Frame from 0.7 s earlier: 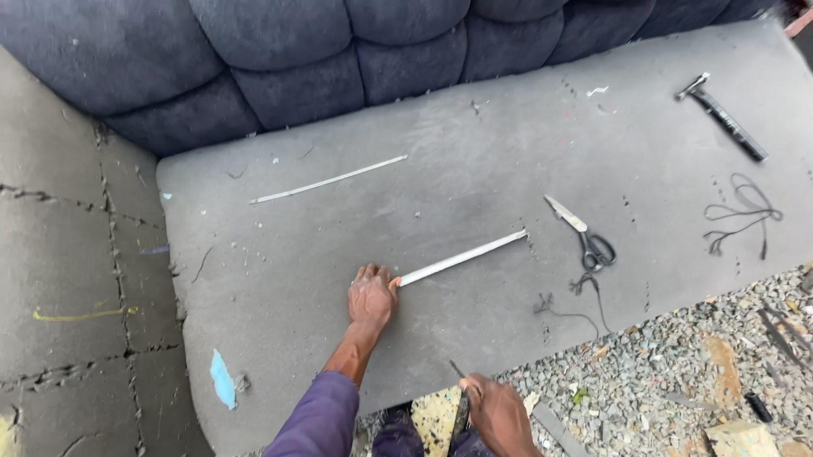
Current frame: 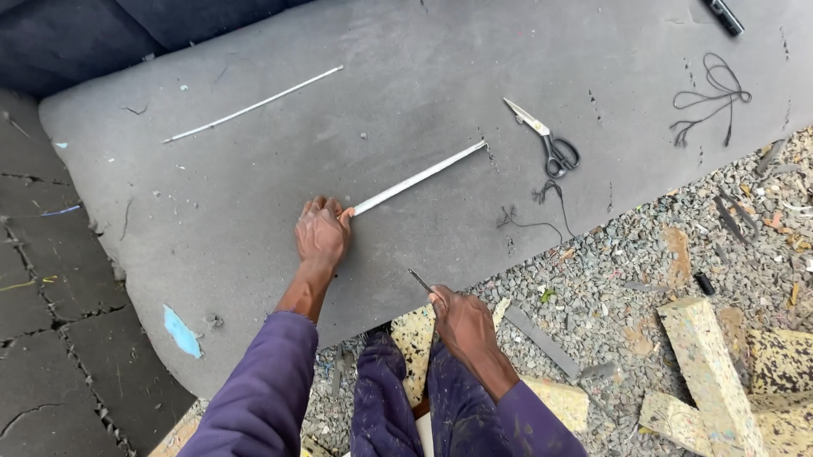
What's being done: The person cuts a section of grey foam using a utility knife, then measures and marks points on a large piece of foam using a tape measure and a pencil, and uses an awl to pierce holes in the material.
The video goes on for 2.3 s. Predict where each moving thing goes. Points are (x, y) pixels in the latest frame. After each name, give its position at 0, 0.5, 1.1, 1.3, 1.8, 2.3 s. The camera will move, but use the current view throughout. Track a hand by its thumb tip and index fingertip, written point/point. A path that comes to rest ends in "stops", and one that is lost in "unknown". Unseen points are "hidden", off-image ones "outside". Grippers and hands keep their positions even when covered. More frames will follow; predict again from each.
tape measure with white blade: (414, 180) (418, 179) (415, 176) (413, 174) (410, 159) (409, 144)
thin dark knife blade: (423, 283) (415, 275) (385, 224) (383, 207) (389, 226) (386, 234)
left hand: (353, 210)/(339, 220) (352, 204)/(340, 203) (350, 199)/(342, 193) (350, 199)/(341, 193) (348, 193)/(338, 191) (349, 188)/(338, 201)
right hand: (434, 302)/(435, 297) (432, 296)/(430, 294) (394, 239)/(393, 228) (403, 233)/(397, 218) (409, 250)/(403, 234) (397, 250)/(397, 235)

